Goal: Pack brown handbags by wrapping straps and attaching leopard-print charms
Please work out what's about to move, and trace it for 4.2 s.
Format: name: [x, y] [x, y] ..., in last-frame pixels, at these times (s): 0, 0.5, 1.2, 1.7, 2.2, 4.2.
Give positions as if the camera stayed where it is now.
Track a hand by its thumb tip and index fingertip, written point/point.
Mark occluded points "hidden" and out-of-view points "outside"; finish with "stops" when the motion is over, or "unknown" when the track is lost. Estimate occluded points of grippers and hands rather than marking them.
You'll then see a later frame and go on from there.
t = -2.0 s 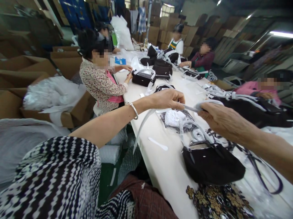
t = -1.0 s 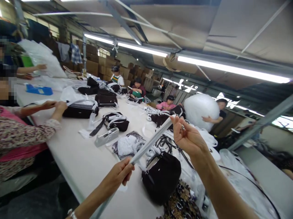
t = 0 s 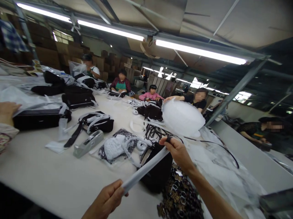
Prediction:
white-wrapped bag strap: [140, 172] [132, 176] [156, 159] [149, 165] [141, 172] [161, 180]
left hand: [127, 187]/[126, 196] [119, 167]/[119, 168] [159, 183]/[159, 179] unknown
right hand: [165, 142]/[162, 141] [150, 196]/[151, 192] unknown

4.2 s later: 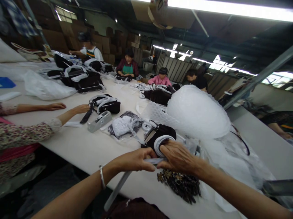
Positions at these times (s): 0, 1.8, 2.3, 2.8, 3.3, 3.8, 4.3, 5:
white-wrapped bag strap: [158, 152] [163, 158] [148, 160] [138, 163] [137, 164] [138, 163] [134, 163] [134, 168]
right hand: [157, 170]/[164, 156] [162, 143]/[160, 147] [150, 155]/[147, 160] [138, 171]/[141, 168] [139, 167]/[143, 167] [139, 155]/[140, 157] [134, 155]/[132, 153] [123, 160]/[125, 160]

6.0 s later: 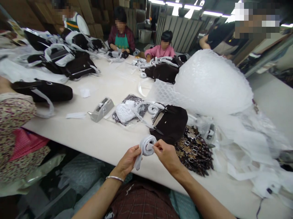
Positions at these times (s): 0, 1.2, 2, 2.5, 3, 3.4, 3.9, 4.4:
white-wrapped bag strap: [147, 145] [154, 150] [152, 147] stops
short white paper strip: [152, 146] [157, 156] [153, 150] [152, 147] [150, 148] stops
left hand: [143, 148]/[146, 148] [155, 157]/[155, 155] unknown

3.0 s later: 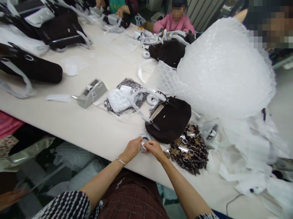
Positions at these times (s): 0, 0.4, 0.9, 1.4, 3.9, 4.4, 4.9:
white-wrapped bag strap: [145, 143] [145, 143] [144, 143] [144, 142] [222, 168] [221, 167] hidden
short white paper strip: [143, 145] [143, 144] [143, 145] [143, 145] [224, 162] [224, 150] hidden
right hand: [143, 144]/[146, 147] [143, 145]/[144, 146] [142, 143]/[144, 146] [144, 143]/[145, 143] [228, 148]/[228, 157] [239, 141]/[223, 143] [225, 123]/[212, 127]

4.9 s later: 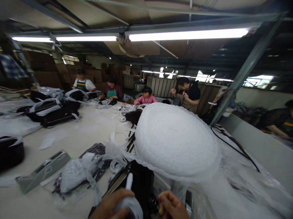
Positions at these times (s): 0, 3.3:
right hand: [161, 196]/[160, 203] outside

